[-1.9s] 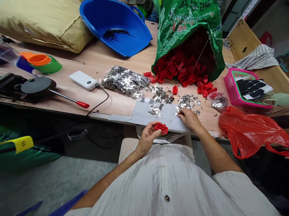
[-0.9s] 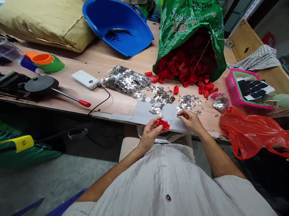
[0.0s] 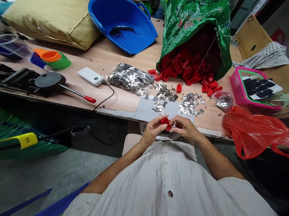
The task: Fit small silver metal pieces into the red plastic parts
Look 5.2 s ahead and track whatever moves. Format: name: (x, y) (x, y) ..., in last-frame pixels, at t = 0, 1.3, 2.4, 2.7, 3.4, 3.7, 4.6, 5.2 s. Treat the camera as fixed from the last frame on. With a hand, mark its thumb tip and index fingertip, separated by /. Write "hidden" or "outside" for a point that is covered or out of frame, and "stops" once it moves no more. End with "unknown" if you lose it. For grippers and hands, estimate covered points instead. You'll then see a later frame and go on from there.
red plastic part: (166, 124) (159, 120) (162, 124) (161, 125) hidden hidden hidden hidden
red plastic part: (179, 88) (179, 88) (179, 88) (179, 88) (181, 87) (160, 120) (152, 124) (157, 124)
small yellow-handled screwdriver: (176, 125) (165, 122) hidden hidden hidden hidden hidden (173, 120)
small silver metal piece: hidden hidden hidden hidden hidden hidden (162, 113) (163, 120)
left hand: (167, 126)/(168, 116) (162, 124)/(164, 118) (160, 118)/(161, 120) (160, 121)/(159, 125) (162, 134)/(162, 134) (165, 131)/(162, 119) (156, 126)/(153, 117) (160, 126)/(158, 116)
right hand: (169, 130)/(170, 126) (168, 124)/(165, 124) (167, 125)/(162, 120) (170, 117)/(165, 114) (181, 92)/(180, 92) (163, 122)/(164, 123) (164, 115)/(164, 115) (167, 120)/(166, 120)

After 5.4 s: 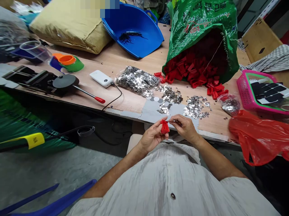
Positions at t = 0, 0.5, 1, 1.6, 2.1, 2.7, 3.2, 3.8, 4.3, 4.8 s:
red plastic part: (164, 127) (165, 129) (165, 129) (170, 126) (174, 129) (174, 127) (173, 124) stops
small yellow-handled screwdriver: (178, 121) (177, 121) (177, 120) (180, 122) (183, 126) (186, 129) (186, 127) (185, 125) (180, 128) (180, 128)
left hand: (163, 125)/(167, 118) (164, 127)/(170, 121) (164, 125)/(168, 119) (170, 127)/(172, 122) (173, 135)/(174, 128) (170, 133)/(170, 126) (170, 127)/(169, 119) (172, 126)/(171, 117) (171, 125)/(172, 116) (172, 127)/(173, 117)
right hand: (171, 122)/(169, 122) (170, 126)/(167, 126) (173, 122)/(172, 122) (174, 125)/(178, 126) (175, 129)/(177, 126) (180, 130)/(179, 127) (200, 116)/(200, 116) (180, 126)/(179, 126) (177, 129)/(175, 130) (175, 131)/(176, 130)

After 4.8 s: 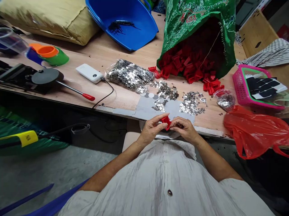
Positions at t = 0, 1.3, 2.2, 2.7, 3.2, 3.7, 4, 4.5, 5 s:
red plastic part: (166, 122) (160, 118) (160, 118) (160, 118) (160, 118) (160, 118) (159, 118) (161, 122) (162, 122)
small yellow-handled screwdriver: (176, 125) (166, 121) (167, 121) (167, 121) (167, 121) (169, 118) hidden hidden hidden
left hand: (167, 124)/(169, 114) (163, 123)/(165, 116) (163, 123)/(165, 117) (163, 123)/(165, 117) (163, 122)/(164, 117) (164, 123)/(164, 117) (160, 116)/(158, 116) (159, 117)/(160, 120) (159, 117)/(158, 123)
right hand: (170, 128)/(171, 128) (169, 123)/(165, 122) (169, 123)/(166, 123) (169, 123)/(166, 123) (168, 121)/(165, 122) (171, 121)/(167, 119) (171, 123)/(167, 113) (167, 124)/(162, 119) (168, 121)/(161, 119)

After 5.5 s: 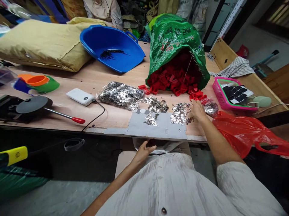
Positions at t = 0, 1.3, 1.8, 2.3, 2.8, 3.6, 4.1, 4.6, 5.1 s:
red plastic part: hidden (147, 139) (148, 138) (148, 137) (151, 138) (154, 140) (157, 143) (155, 139) (153, 137)
small silver metal piece: hidden hidden (163, 126) (161, 125) (156, 134) hidden hidden hidden hidden
left hand: (157, 146)/(154, 139) (152, 143)/(144, 137) (153, 143)/(148, 134) (154, 141)/(149, 132) (156, 141)/(153, 133) (159, 142)/(158, 136) (161, 148)/(159, 139) (157, 143)/(155, 134) (156, 140)/(153, 131)
right hand: (191, 106)/(191, 100) (154, 125)/(155, 124) (163, 124)/(164, 125) (163, 125)/(161, 125) (157, 135)/(156, 136) (157, 138)/(161, 136) (161, 142)/(163, 138) (175, 120)/(174, 120) (174, 119)/(173, 118)

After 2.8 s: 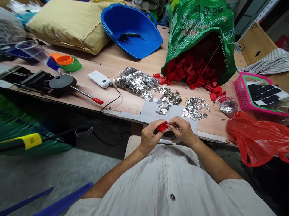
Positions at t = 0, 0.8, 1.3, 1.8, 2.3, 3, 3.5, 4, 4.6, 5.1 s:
red plastic part: (163, 127) (166, 129) (168, 132) (166, 129) (164, 127) (166, 125) (167, 127) (168, 126) (167, 123) (167, 124)
small yellow-handled screwdriver: hidden (175, 124) (179, 127) hidden hidden (180, 121) (179, 121) (179, 122) (177, 126) (175, 128)
left hand: (167, 130)/(165, 122) (170, 132)/(170, 125) (171, 138)/(170, 129) (168, 132)/(167, 124) (167, 130)/(165, 120) (172, 129)/(168, 121) (172, 129)/(171, 122) (171, 130)/(172, 120) (171, 127)/(168, 115) (169, 127)/(169, 117)
right hand: (168, 125)/(168, 126) (168, 128)/(172, 126) (173, 132)/(174, 129) (187, 113)/(186, 113) (186, 112)/(185, 111) (173, 121)/(172, 120) (171, 123)/(171, 122) (171, 123)/(174, 122) (174, 127)/(171, 126) (174, 130)/(169, 131)

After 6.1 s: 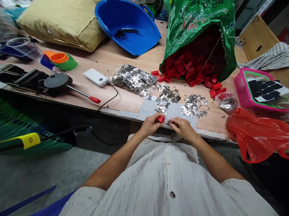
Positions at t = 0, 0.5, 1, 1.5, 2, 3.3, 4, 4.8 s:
red plastic part: (160, 119) (160, 119) (160, 119) (161, 119) (160, 119) (163, 123) (157, 130) hidden
left hand: (164, 124)/(165, 117) (164, 124)/(166, 118) (164, 124)/(165, 118) (164, 124)/(165, 118) (164, 124)/(165, 118) (160, 117)/(161, 120) (163, 134)/(160, 127) (165, 125)/(164, 118)
right hand: (171, 124)/(167, 122) (170, 124)/(165, 123) (169, 124)/(165, 124) (170, 123)/(166, 123) (169, 124)/(166, 123) (169, 124)/(163, 118) (188, 93)/(188, 87) (165, 117)/(161, 116)

